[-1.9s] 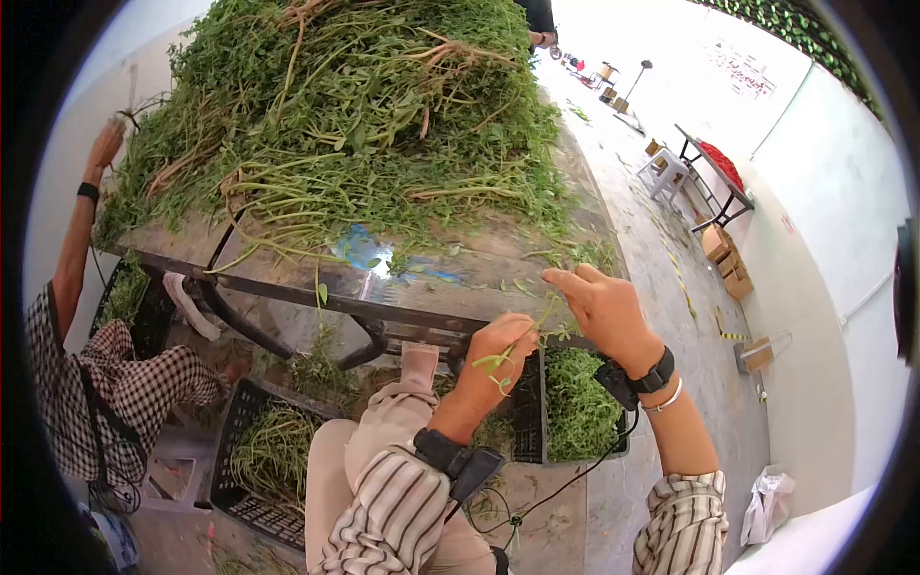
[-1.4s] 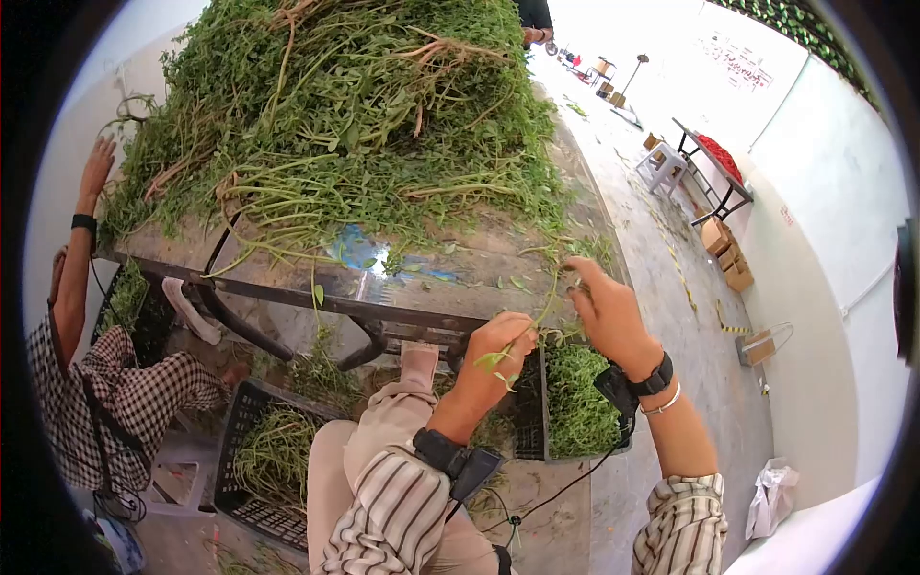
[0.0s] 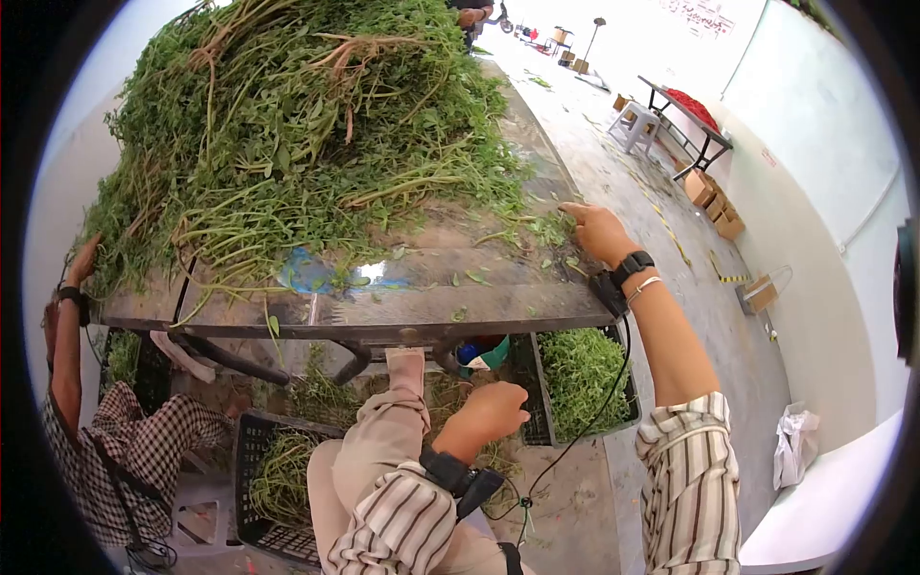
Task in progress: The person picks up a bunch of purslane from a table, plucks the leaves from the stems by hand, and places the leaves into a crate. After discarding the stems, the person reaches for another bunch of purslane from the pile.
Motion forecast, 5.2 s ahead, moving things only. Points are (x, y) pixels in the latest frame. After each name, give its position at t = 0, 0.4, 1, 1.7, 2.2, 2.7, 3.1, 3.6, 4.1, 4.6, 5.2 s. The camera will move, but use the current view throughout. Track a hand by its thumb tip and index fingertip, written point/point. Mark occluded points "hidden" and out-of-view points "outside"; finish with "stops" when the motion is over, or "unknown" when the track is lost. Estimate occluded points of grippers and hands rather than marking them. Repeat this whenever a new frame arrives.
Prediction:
small leafy purslane sprig: (553, 227) (552, 228) (615, 221) (610, 288) (501, 231) (552, 236) (584, 280) (596, 310) (595, 419) hidden hidden
left hand: (525, 418)/(521, 400) (528, 419)/(523, 402) (527, 415)/(522, 400) (534, 418)/(523, 407) (534, 417)/(523, 407) (535, 418)/(527, 407) (534, 418)/(529, 404) (533, 419)/(527, 405) (531, 416)/(524, 404) (540, 410)/(534, 398) (504, 343)/(504, 328)
right hand: (583, 228)/(567, 210) (573, 224)/(568, 212) (616, 230)/(611, 226) (628, 284)/(621, 277) (512, 234)/(513, 225) (567, 237)/(571, 242) (600, 284)/(600, 285) (605, 311)/(602, 310) (597, 421)/(597, 421) (598, 401)/(592, 400) (469, 210)/(461, 192)

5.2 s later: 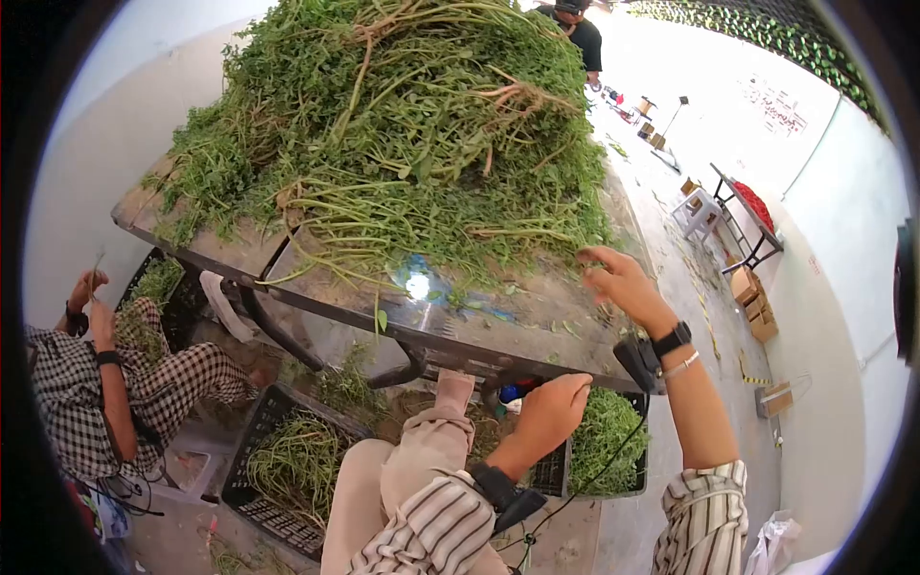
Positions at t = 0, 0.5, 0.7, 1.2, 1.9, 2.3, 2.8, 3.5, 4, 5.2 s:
left hand: (587, 389)/(586, 377) (584, 392)/(585, 383) (584, 392)/(584, 383) (584, 395)/(585, 384) (489, 389)/(492, 360) (483, 430)/(481, 390) (506, 449)/(502, 407) (513, 440)/(514, 393) (495, 384)/(495, 340) (353, 292)/(334, 278)
right hand: (590, 273)/(582, 254) (564, 252)/(561, 239) (576, 252)/(574, 237) (632, 337)/(633, 354) (631, 336)/(633, 346) (630, 337)/(632, 345) (628, 335)/(628, 341) (629, 336)/(631, 344) (635, 341)/(636, 349) (497, 243)/(495, 230)

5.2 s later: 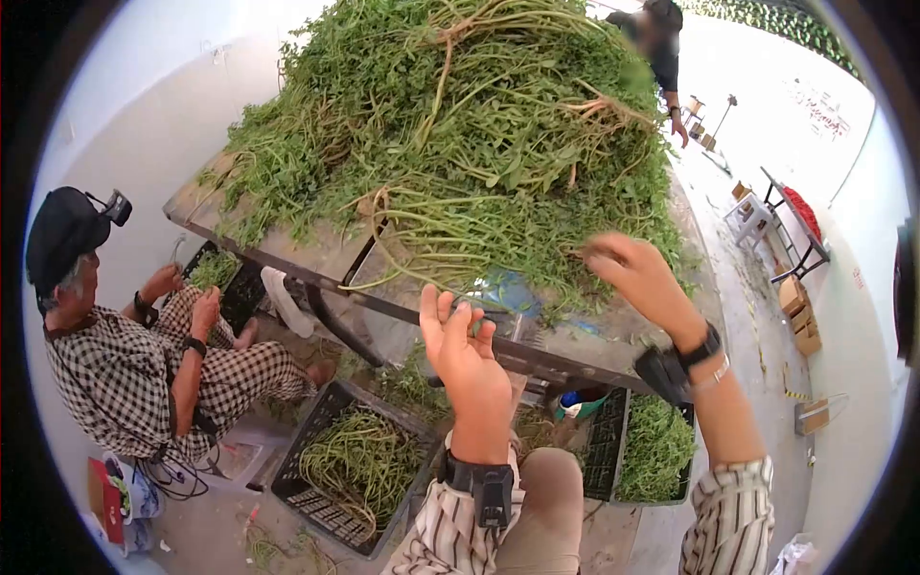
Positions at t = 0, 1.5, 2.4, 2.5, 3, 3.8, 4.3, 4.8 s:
bunch of long-stemmed purslane: (474, 233) (464, 236) (472, 244) (475, 245) (474, 248) (469, 259) stops
left hand: (460, 307)/(432, 289) (427, 297)/(431, 287) (483, 286)/(459, 267) (486, 285)/(465, 266) (478, 288)/(473, 280) (473, 287)/(468, 283) (471, 293)/(480, 285) (470, 294)/(472, 280)
right hand: (599, 264)/(594, 250) (474, 243)/(462, 211) (537, 284)/(536, 275) (528, 286)/(529, 277) (519, 294)/(523, 295) (533, 299)/(529, 298) (507, 273)/(506, 268) (513, 263)/(513, 267)

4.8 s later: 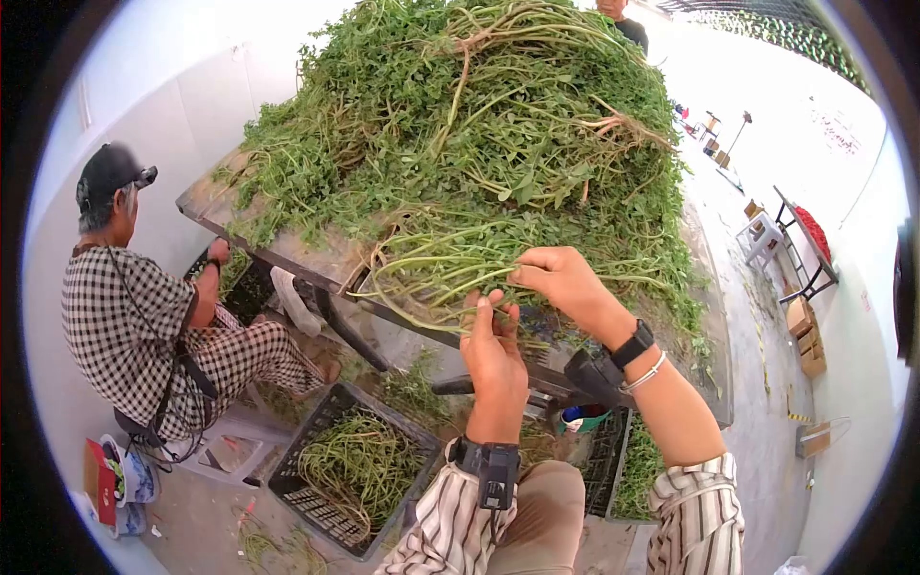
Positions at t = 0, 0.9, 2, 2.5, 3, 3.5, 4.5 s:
left hand: (476, 303)/(479, 290) (478, 307)/(499, 305) (478, 310)/(499, 308) (480, 304)/(495, 301) (474, 306)/(493, 310) (474, 302)/(489, 300) (487, 292)/(498, 286)
right hand: (520, 275)/(520, 278) (531, 289)/(543, 306) (499, 259)/(501, 258) (498, 315)/(506, 314) (503, 324)/(511, 326) (561, 245)/(552, 261) (530, 298)/(532, 291)

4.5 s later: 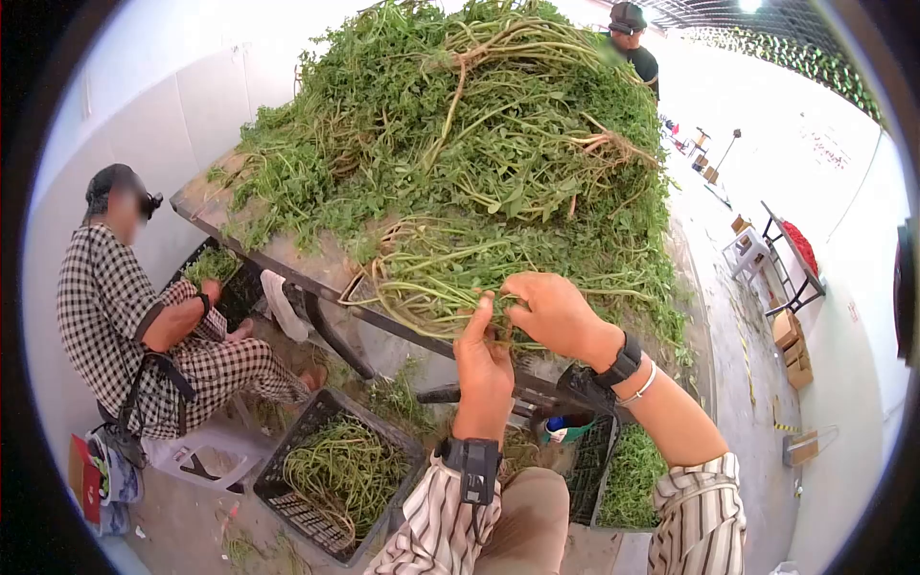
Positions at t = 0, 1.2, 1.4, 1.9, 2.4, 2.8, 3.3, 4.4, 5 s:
right hand: (516, 308)/(518, 302) (526, 307)/(522, 295) (524, 317)/(520, 307) (524, 293)/(521, 282) (514, 300)/(511, 296) (571, 242)/(565, 247) (539, 315)/(532, 294) (605, 255)/(593, 261) (585, 258)/(574, 263)

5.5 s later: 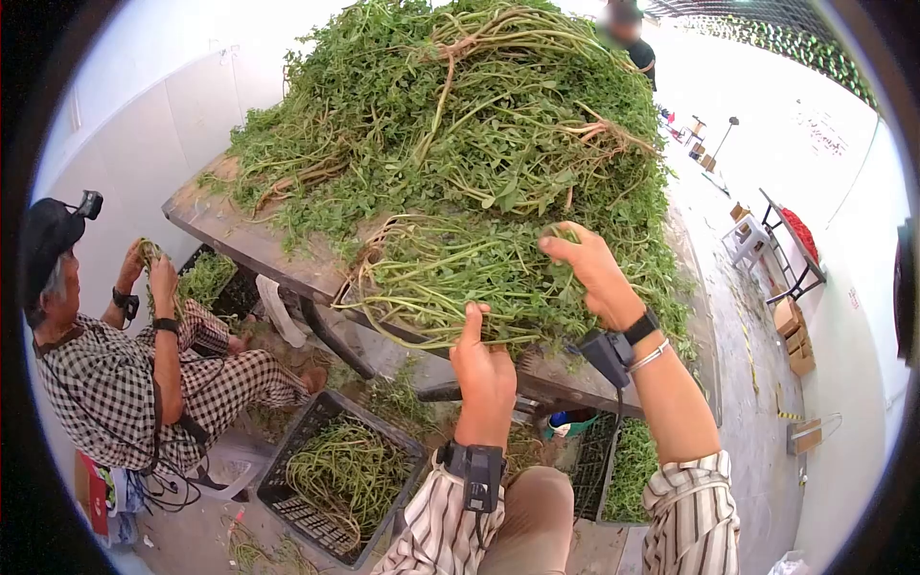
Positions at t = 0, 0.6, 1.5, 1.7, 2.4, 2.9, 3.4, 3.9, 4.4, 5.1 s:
bunch of long-stemmed purslane: (463, 280) (462, 281) (484, 285) (489, 290) (469, 289) (467, 280) stops
handful of plucked purslane leaves: (563, 240) (537, 260) (656, 341) (702, 415) hidden hidden hidden hidden hidden hidden
left hand: (468, 308)/(481, 312) (467, 308)/(477, 311) (465, 304)/(478, 305) (453, 301)/(467, 302) (467, 305)/(479, 310) (472, 310)/(486, 310) (475, 305)/(478, 304) (487, 303)/(481, 287) (483, 307)/(481, 292) (464, 302)/(476, 294)
right hand: (552, 233)/(547, 237) (525, 272)/(541, 267) (652, 345)/(646, 345) (695, 420)/(690, 417) (722, 449)/(729, 437) (588, 279)/(581, 258) (504, 263)/(498, 246) (518, 309)/(505, 295) (552, 311)/(541, 295) (528, 318)/(515, 311)

